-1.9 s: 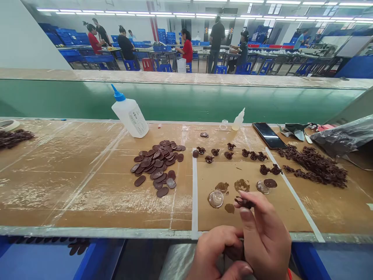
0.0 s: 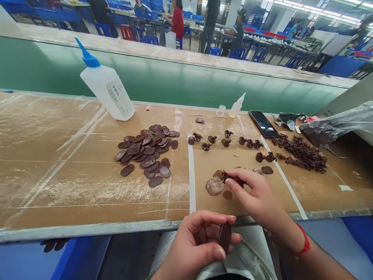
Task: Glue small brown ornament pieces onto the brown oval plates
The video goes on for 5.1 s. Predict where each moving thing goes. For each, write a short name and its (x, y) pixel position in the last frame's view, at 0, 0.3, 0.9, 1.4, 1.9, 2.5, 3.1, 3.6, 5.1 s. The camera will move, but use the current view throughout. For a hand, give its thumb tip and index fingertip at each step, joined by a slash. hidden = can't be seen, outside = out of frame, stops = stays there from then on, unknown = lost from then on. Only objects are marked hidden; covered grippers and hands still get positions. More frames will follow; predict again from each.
right hand: (228, 178)/(222, 178) (227, 179)/(223, 181) (226, 181)/(222, 180) (226, 181)/(222, 181) (226, 181)/(222, 179) (229, 178)/(226, 177) (227, 179)/(224, 182) (228, 181)/(225, 180) (234, 179)/(231, 179)

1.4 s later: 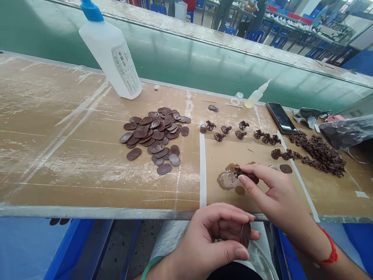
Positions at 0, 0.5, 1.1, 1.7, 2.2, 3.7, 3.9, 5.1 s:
left hand: (256, 264)/(250, 223) (259, 264)/(250, 223) (257, 262)/(247, 220) (255, 259)/(249, 220) (256, 258)/(250, 219) (255, 254)/(248, 216) (254, 259)/(248, 220) (253, 256)/(247, 220)
right hand: (243, 175)/(237, 174) (242, 175)/(237, 173) (247, 172)/(242, 171) (243, 173)/(239, 175) (245, 175)/(240, 174) (251, 174)/(247, 174) (250, 180)/(245, 180) (242, 174)/(240, 177)

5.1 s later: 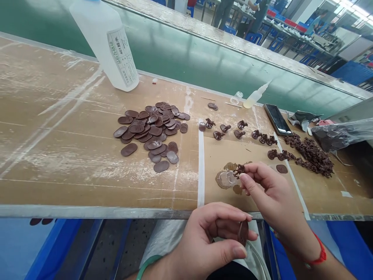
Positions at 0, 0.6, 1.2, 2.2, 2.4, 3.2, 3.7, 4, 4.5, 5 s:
small brown ornament piece: (241, 170) (239, 171) (259, 198) (262, 227) (261, 228) (263, 231) (266, 228) (280, 229) (282, 233) (286, 244)
brown oval plate: (243, 233) (243, 233) (241, 223) (250, 228) (251, 229) (252, 229) (260, 229) (262, 227) (266, 231) (267, 239)
left hand: (254, 257)/(248, 220) (256, 261)/(249, 222) (246, 239)/(238, 210) (258, 248)/(246, 219) (261, 252)/(249, 220) (263, 251)/(249, 226) (267, 249)/(253, 228) (270, 246)/(253, 226) (276, 250)/(259, 229) (277, 262)/(260, 236)
right hand: (241, 173)/(239, 176) (240, 174)/(238, 176) (262, 194)/(255, 208) (261, 228)/(256, 228) (260, 229)/(256, 229) (258, 234)/(263, 236) (269, 232)/(275, 243) (281, 231)/(295, 253) (284, 236)/(305, 260) (288, 247)/(304, 262)

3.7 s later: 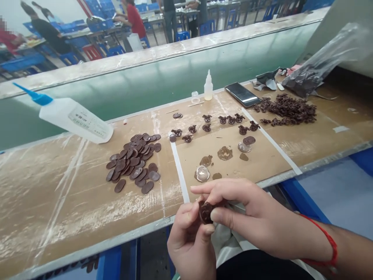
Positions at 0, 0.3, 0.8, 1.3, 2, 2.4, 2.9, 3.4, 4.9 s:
small brown ornament piece: (207, 212) (210, 209) (210, 212) (207, 220) (208, 220) (208, 219) (209, 218) (209, 216) (211, 216)
left hand: (212, 228)/(198, 215) (214, 224)/(199, 214) (214, 227)/(200, 215) (212, 236)/(198, 220) (213, 235)/(199, 220) (212, 233)/(199, 219) (215, 237)/(200, 222) (213, 233)/(199, 216) (215, 233)/(201, 217)
right hand: (212, 213)/(211, 221) (215, 210)/(220, 224) (215, 213)/(226, 227) (209, 222)/(220, 229) (212, 220)/(222, 231) (212, 221)/(223, 229) (213, 220)/(223, 229) (213, 218)/(224, 226) (215, 217)/(224, 224)

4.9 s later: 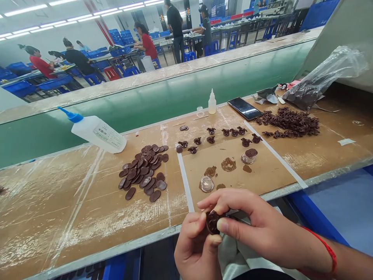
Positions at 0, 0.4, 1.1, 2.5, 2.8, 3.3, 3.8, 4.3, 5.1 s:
small brown ornament piece: (214, 222) (215, 220) (215, 220) (217, 231) (218, 233) (217, 235) (218, 235) (218, 235) (216, 231)
brown oval plate: (213, 223) (213, 222) (214, 222) (215, 234) stops
left hand: (218, 240)/(205, 223) (219, 237)/(206, 220) (219, 239)/(205, 217) (223, 256)/(208, 230) (223, 260)/(207, 233) (225, 263)/(207, 235) (225, 263)/(207, 235) (225, 263)/(207, 236) (223, 260)/(208, 233)
right hand: (218, 223)/(227, 230) (217, 222)/(224, 227) (220, 224)/(221, 223) (221, 234)/(217, 234) (223, 238)/(219, 235) (223, 242)/(218, 236) (224, 241)/(218, 234) (224, 240)/(218, 235) (222, 236)/(220, 236)

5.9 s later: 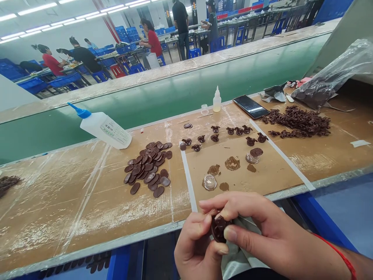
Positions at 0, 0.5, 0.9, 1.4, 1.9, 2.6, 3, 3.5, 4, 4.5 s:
small brown ornament piece: (220, 227) (221, 216) (223, 215) (222, 202) (245, 210) outside outside outside (265, 271) (252, 250)
brown oval plate: (218, 230) (219, 221) (221, 219) (222, 207) (249, 218) outside outside outside outside (257, 259)
left hand: (225, 255)/(211, 229) (225, 242)/(211, 212) (227, 242)/(214, 212) (223, 221)/(211, 202) (244, 236)/(234, 212) unknown
right hand: (226, 232)/(224, 232) (225, 222)/(226, 218) (228, 219)/(226, 215) (241, 206)/(216, 192) (263, 214)/(240, 204) (274, 275)/(245, 261) outside/(248, 265) (270, 272)/(242, 256) (278, 270)/(242, 244) (260, 254)/(235, 233)

